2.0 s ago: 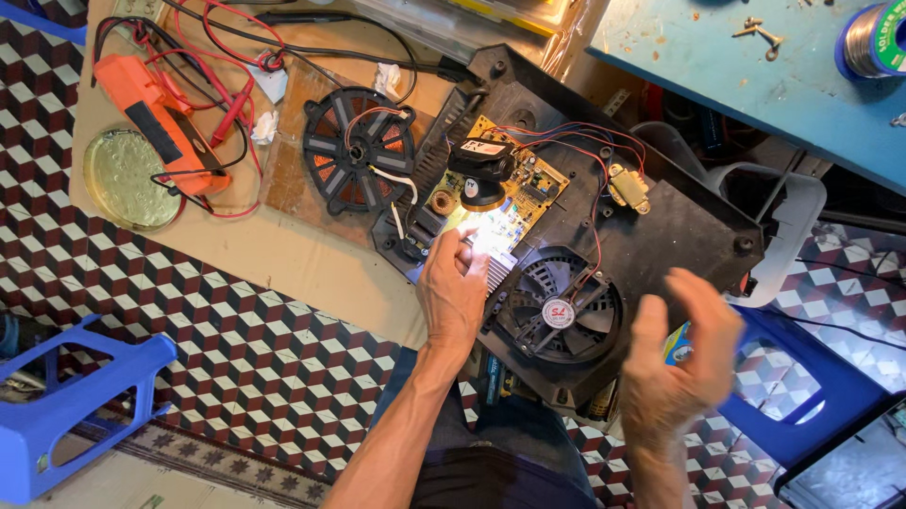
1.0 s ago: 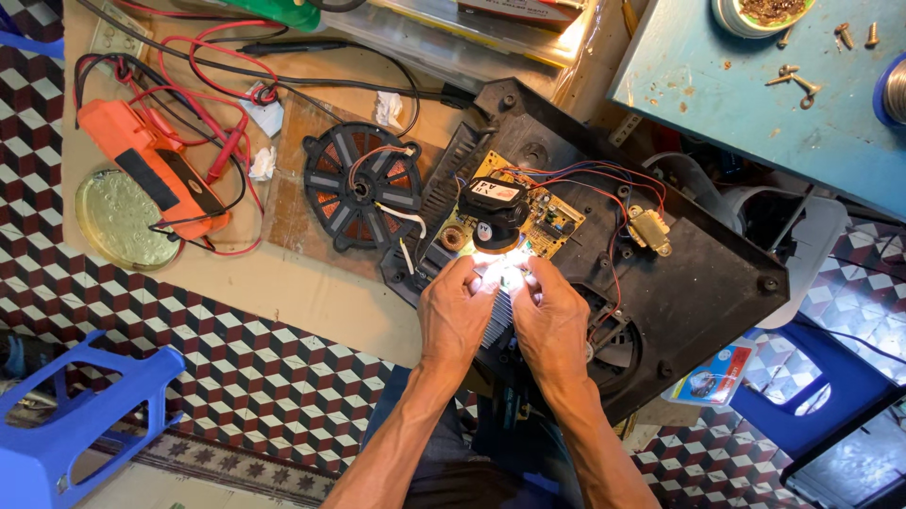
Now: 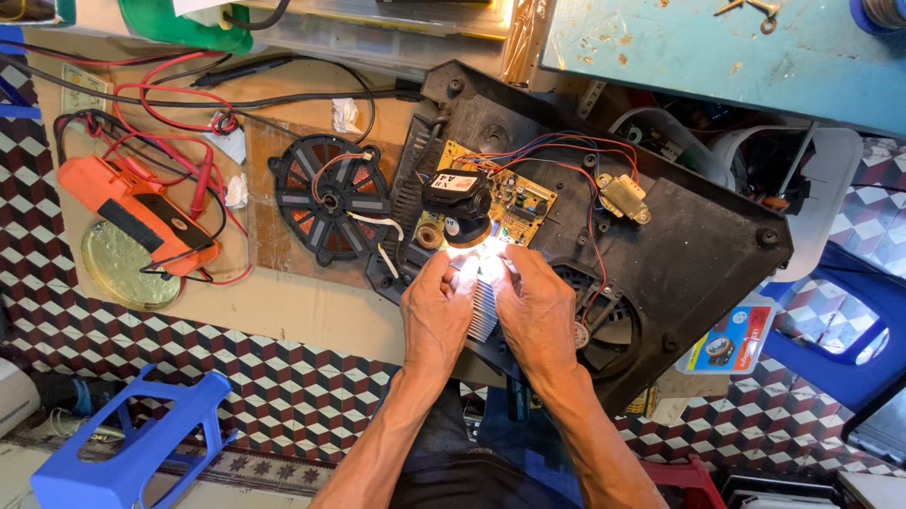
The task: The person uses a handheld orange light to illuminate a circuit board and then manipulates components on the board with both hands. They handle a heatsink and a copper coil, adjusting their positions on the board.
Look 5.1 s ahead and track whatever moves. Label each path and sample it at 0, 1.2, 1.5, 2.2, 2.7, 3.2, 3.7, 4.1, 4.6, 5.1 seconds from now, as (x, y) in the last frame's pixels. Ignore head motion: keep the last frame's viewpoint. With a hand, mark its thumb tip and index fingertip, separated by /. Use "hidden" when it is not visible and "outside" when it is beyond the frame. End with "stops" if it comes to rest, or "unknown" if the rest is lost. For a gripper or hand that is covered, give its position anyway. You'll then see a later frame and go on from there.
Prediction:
orange soldering gun: hidden outside outside outside (691, 349) (621, 308) stops
yellow circuit board with heatsink: (478, 228) (493, 238) (497, 225) (495, 228) (489, 227) (482, 227) stops
left hand: (471, 275)/(464, 268) (487, 279)/(474, 269) (506, 277)/(487, 274) (502, 270)/(483, 268) stops
right hand: (500, 270)/(506, 251) outside unknown

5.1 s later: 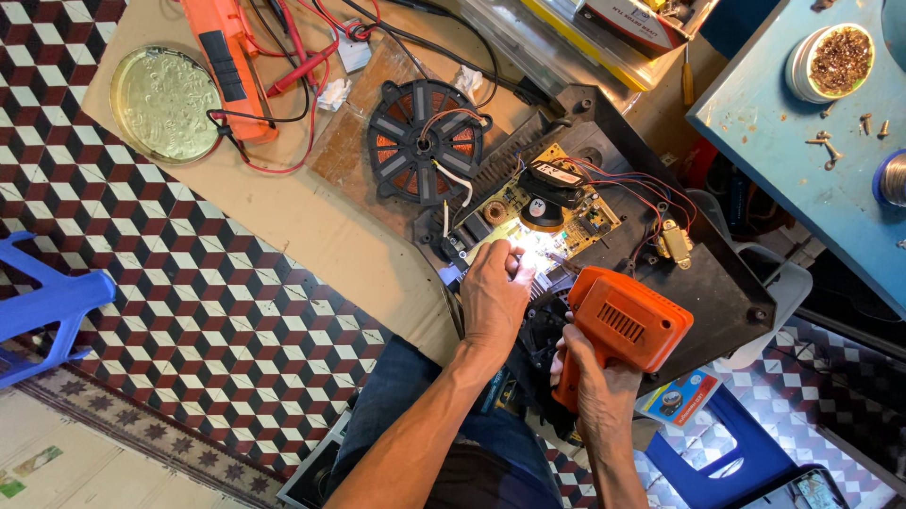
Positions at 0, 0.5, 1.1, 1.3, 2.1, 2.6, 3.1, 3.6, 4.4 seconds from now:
orange soldering gun: (624, 325) (624, 324) (627, 326) (629, 326) (630, 326) (630, 326) (631, 328) (633, 332) (643, 341)
right hand: (571, 332)/(579, 318) (569, 333)/(577, 318) (572, 335)/(580, 320) (572, 335)/(580, 320) (574, 334)/(582, 319) (573, 334)/(581, 319) (574, 335)/(581, 321) (575, 339)/(579, 325) (580, 342)/(586, 339)

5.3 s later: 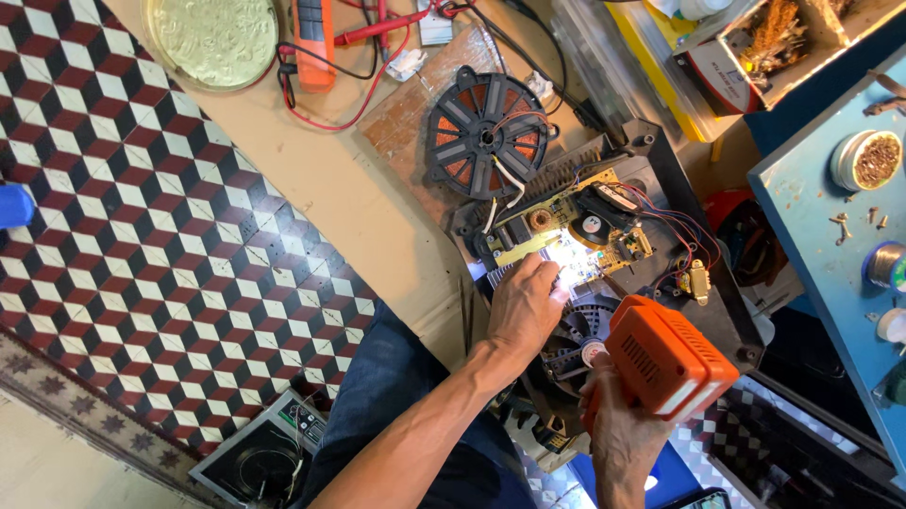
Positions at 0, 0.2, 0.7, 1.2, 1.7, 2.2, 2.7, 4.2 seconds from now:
orange soldering gun: (662, 362) (641, 367) (541, 333) (536, 306) (541, 301) (546, 304) stops
yellow circuit board with heatsink: (571, 243) (576, 240) (593, 205) stops
left hand: (564, 286)/(559, 268) (558, 279)/(559, 264) (533, 246)/(527, 264) (549, 255)/(538, 256) (552, 249)/(541, 257) (562, 247)/(547, 253) stops
right hand: (600, 353)/(627, 348) (589, 363)/(630, 351) (534, 336)/(555, 327) (513, 319)/(540, 319) (514, 318)/(541, 308) (521, 321)/(544, 318) stops

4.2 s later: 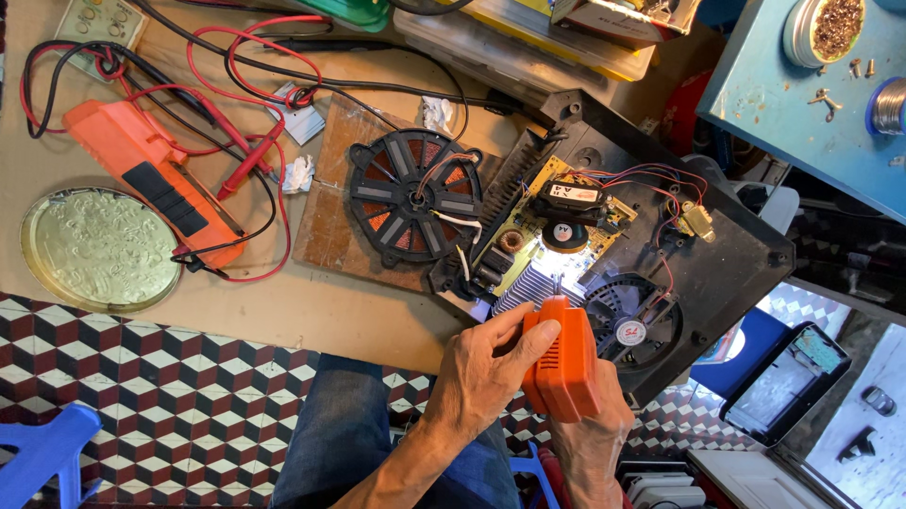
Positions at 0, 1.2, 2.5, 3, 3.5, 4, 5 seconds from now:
orange soldering gun: (561, 359) (574, 371) outside (774, 316) (671, 326) (666, 320) (665, 318)
left hand: (548, 329)/(540, 311) (566, 347)/(547, 313) (538, 313)/(524, 288) (531, 291)/(517, 278) (548, 277)/(523, 267) stops
right hand: (543, 374)/(563, 359) (544, 383)/(572, 369) outside (706, 326)/(698, 307) (618, 348)/(623, 329) (614, 342)/(616, 323) (614, 342)/(616, 320)

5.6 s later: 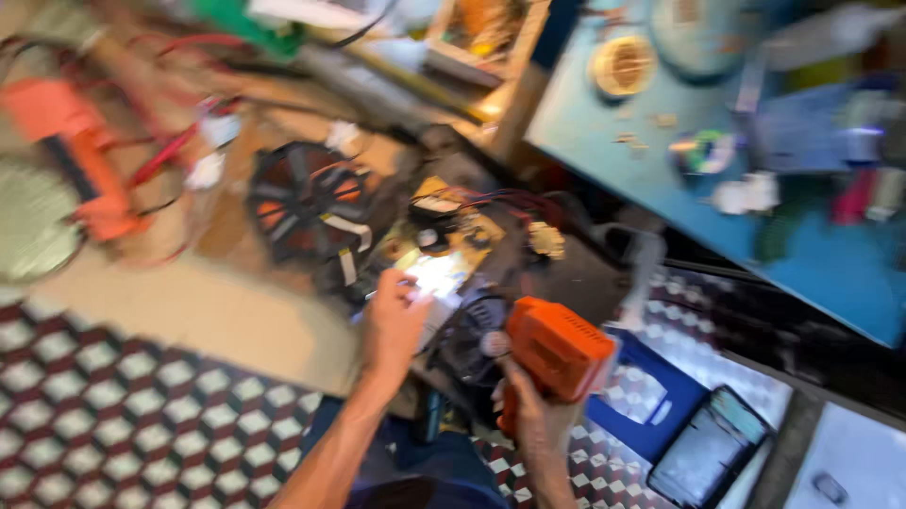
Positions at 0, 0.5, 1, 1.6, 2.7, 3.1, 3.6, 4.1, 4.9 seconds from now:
orange soldering gun: (555, 349) (853, 344) hidden hidden hidden hidden hidden hidden hidden
yellow circuit board with heatsink: (439, 254) (439, 254) (439, 254) (457, 231) (417, 239) (401, 239) (392, 239) stops
left hand: (431, 294)/(414, 280) (431, 298)/(415, 285) (403, 290)/(376, 270) (411, 264)/(405, 251) (408, 264)/(405, 254) (403, 269)/(401, 254) (403, 269)/(398, 254) (398, 263)/(389, 257) (391, 258)/(390, 266)
right hand: (513, 363)/(528, 352) (815, 354)/(842, 369) (691, 318)/(696, 313) (462, 264)/(466, 253) (458, 277)/(460, 271) (442, 293)/(446, 281) (450, 300)/(453, 285) stops

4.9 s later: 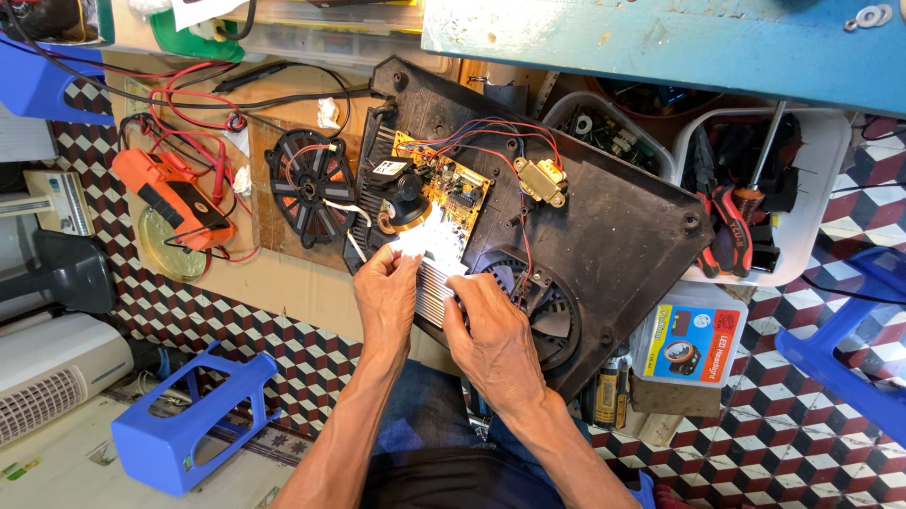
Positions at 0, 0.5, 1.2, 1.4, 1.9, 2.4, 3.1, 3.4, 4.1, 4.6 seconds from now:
yellow circuit board with heatsink: (429, 219) (428, 219) (422, 221) (417, 223) (398, 221) (407, 231) (418, 221) (419, 219) stops
left hand: (416, 253)/(421, 261) (411, 252)/(420, 265) (409, 253)/(415, 267) (402, 255)/(409, 266) (370, 241)/(379, 231) (386, 242)/(394, 227) (417, 245)/(419, 231) (414, 246)/(421, 232) (420, 244)/(420, 231) (420, 242)/(421, 228)
right hand: (446, 305)/(450, 283) (448, 304)/(449, 283) (440, 311)/(440, 287) (431, 308)/(431, 284) (413, 301)/(420, 284) (406, 305)/(405, 277) (403, 304)/(408, 283) (406, 302)/(411, 282) stops

